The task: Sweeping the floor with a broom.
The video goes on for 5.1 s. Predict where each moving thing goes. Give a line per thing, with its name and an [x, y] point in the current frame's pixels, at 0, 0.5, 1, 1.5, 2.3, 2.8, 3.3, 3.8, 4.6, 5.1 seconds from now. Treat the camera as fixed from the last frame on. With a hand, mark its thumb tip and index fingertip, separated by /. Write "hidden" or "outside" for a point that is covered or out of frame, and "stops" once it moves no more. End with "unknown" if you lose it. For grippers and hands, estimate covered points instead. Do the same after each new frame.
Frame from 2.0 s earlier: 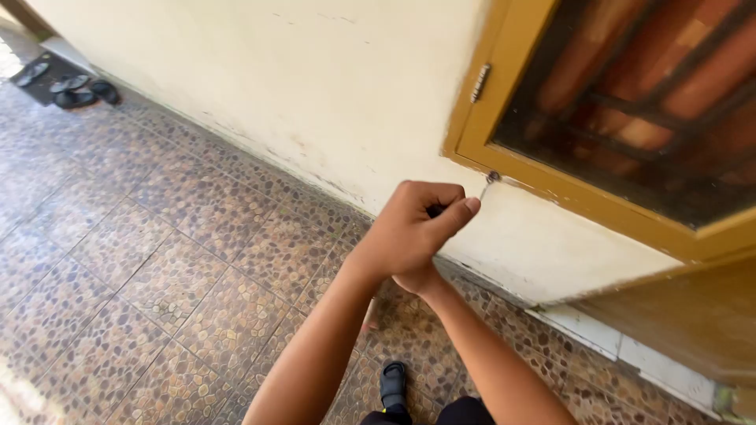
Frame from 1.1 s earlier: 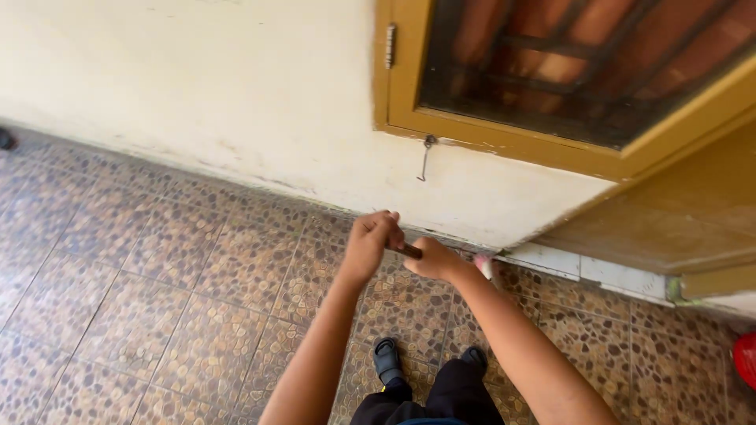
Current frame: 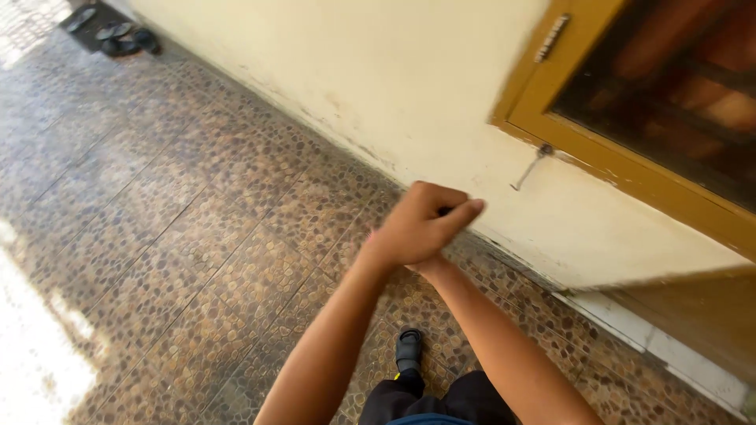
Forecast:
broom with pink bristles and brown handle: [377, 236] [597, 301] [591, 348] [371, 257] [626, 386] outside outside outside outside outside
left hand: [479, 203]/[448, 231] [554, 230]/[536, 260] [597, 222]/[566, 257] [555, 255]/[518, 280] [727, 304]/[680, 328] outside outside outside outside outside
right hand: [384, 223]/[385, 223] [505, 273]/[519, 282] [507, 269]/[521, 285] [412, 244]/[427, 252] [570, 299]/[585, 305] [688, 363]/[699, 373] [680, 398]/[671, 388] [739, 374]/[738, 378] [743, 364]/[746, 365] [596, 329]/[592, 347]

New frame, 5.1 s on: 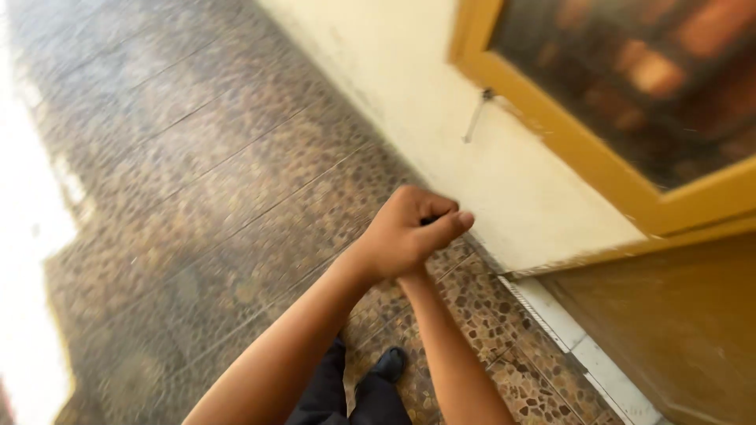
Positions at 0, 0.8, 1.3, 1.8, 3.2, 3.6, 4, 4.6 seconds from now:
broom with pink bristles and brown handle: [456, 311] [294, 251] [242, 255] [102, 300] [329, 332] [102, 295] [83, 257] [340, 308]
left hand: [467, 219]/[423, 239] [379, 206]/[364, 230] [269, 231]/[259, 251] [40, 216]/[44, 251] [258, 244]/[247, 269] [133, 229]/[121, 253] [136, 246]/[141, 262] [271, 244]/[255, 268]
right hand: [441, 225]/[429, 235] [357, 220]/[366, 234] [295, 234]/[305, 238] [126, 240]/[139, 231] [298, 278]/[303, 297] [170, 235]/[170, 223] [160, 226]/[163, 245] [304, 275]/[311, 290]

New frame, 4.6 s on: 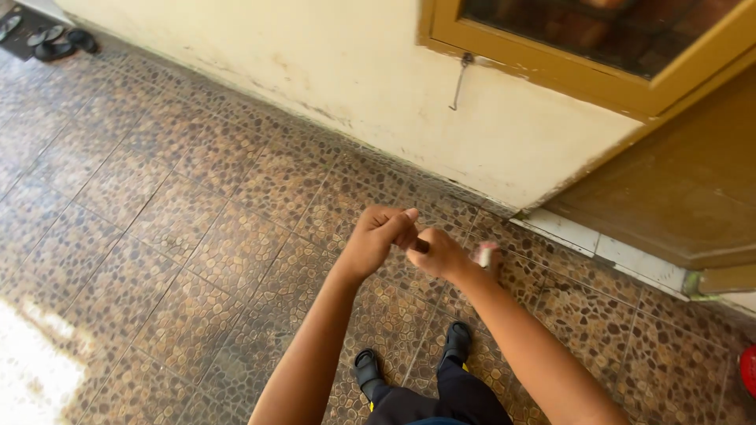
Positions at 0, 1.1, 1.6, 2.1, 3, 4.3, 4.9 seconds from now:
broom with pink bristles and brown handle: [484, 257] [516, 209] [621, 237] [727, 240] [538, 257] outside outside
left hand: [413, 214]/[401, 245] [709, 159]/[661, 192] [711, 146]/[680, 181] [693, 164]/[671, 192] [640, 160]/[602, 195] outside outside
right hand: [411, 253]/[424, 263] [500, 202]/[492, 198] [559, 197]/[562, 195] [609, 222]/[623, 233] [527, 188]/[523, 203] [339, 391]/[332, 396] outside

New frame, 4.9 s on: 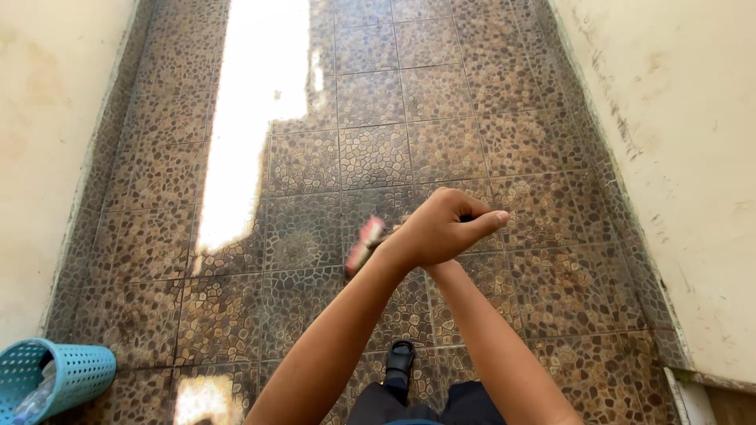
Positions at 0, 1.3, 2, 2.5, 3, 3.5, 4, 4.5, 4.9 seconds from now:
broom with pink bristles and brown handle: [367, 243] [438, 242] [554, 345] [473, 312] [479, 316] [484, 319] [626, 420] outside outside
left hand: [503, 217]/[472, 239] [631, 220]/[572, 239] [651, 248]/[606, 270] [596, 225]/[531, 241] [454, 208]/[417, 230] [499, 217]/[473, 247] [593, 344]/[568, 362] outside outside
right hand: [399, 222]/[403, 223] [468, 220]/[462, 220] [529, 270]/[535, 274] [471, 244]/[477, 234] [392, 216]/[383, 209] [461, 265]/[467, 271] [545, 367]/[550, 374] outside outside

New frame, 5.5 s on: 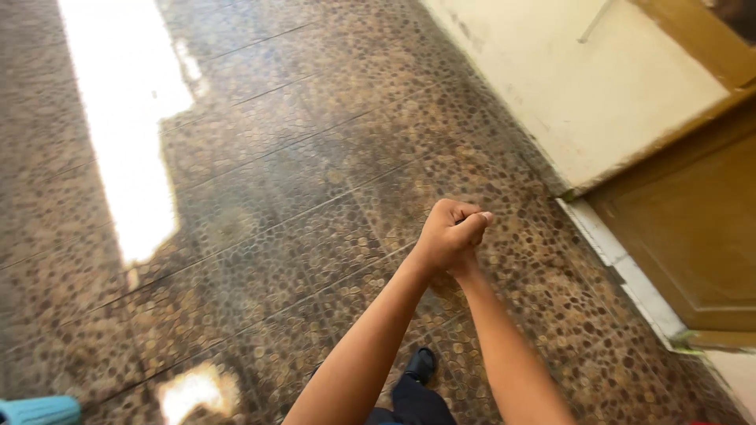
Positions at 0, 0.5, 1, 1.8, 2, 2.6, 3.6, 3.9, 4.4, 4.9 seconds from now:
broom with pink bristles and brown handle: [394, 245] [294, 292] [25, 402] [348, 342] [358, 349] [27, 373] [327, 360] [255, 378] [102, 360] [276, 366]
left hand: [485, 217]/[467, 240] [184, 282]/[184, 320] [77, 348]/[88, 369] [230, 299]/[227, 328] [240, 306]/[234, 333] [103, 303]/[100, 332] [279, 278]/[271, 306] [201, 263]/[189, 303] [186, 307]/[171, 337] [239, 281]/[229, 313]
right hand: [471, 225]/[467, 232] [270, 292]/[269, 294] [129, 335]/[156, 335] [294, 320]/[305, 325] [301, 318]/[310, 328] [141, 307]/[141, 292] [320, 298]/[325, 300] [256, 297]/[261, 290] [199, 285]/[195, 283] [273, 290]/[280, 288]

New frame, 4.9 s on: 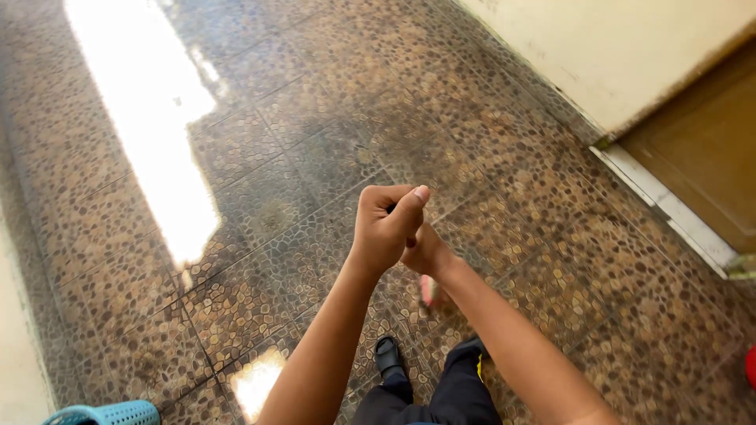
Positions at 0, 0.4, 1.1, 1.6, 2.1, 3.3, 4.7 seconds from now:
broom with pink bristles and brown handle: [430, 289] [551, 275] [396, 309] [298, 345] [299, 385] hidden outside
left hand: [422, 191]/[408, 228] [459, 225]/[452, 253] [492, 214]/[447, 235] [275, 257]/[272, 294] [178, 319]/[203, 353] outside outside
right hand: [389, 237]/[393, 236] [462, 258]/[471, 271] [387, 252]/[387, 228] [283, 289]/[282, 271] [263, 326]/[273, 324] [304, 404]/[304, 390] outside

